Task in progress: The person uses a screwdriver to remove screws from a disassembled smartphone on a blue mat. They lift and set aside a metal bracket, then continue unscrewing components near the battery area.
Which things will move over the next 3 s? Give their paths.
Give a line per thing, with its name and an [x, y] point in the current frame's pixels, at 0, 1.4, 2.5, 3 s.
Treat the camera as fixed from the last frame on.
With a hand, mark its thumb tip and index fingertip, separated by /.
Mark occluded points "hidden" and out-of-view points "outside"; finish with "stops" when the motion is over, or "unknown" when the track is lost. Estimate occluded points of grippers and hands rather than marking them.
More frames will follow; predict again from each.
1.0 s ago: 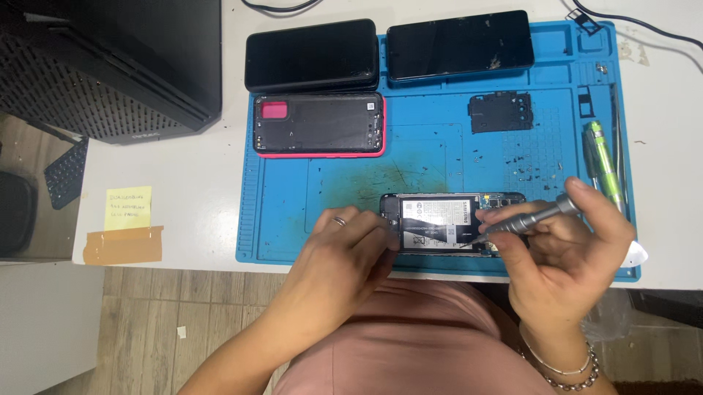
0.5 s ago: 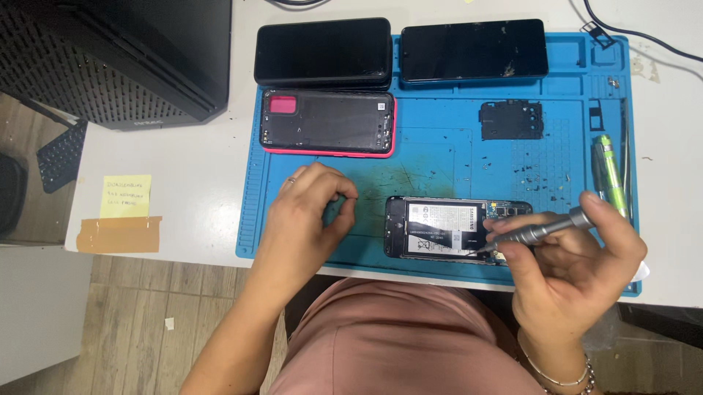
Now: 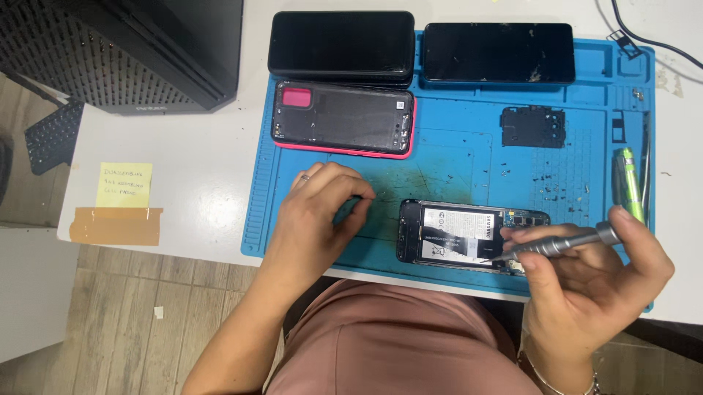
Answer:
silver precision screwdriver: [551, 246] [546, 243] [559, 250] [640, 226]
left hand: [363, 199]/[368, 201] [290, 176]/[302, 176] [245, 214]/[266, 245] [442, 170]/[436, 176]
right hand: [523, 251]/[613, 219] [515, 243]/[605, 216] [528, 254]/[621, 225] [625, 229]/outside

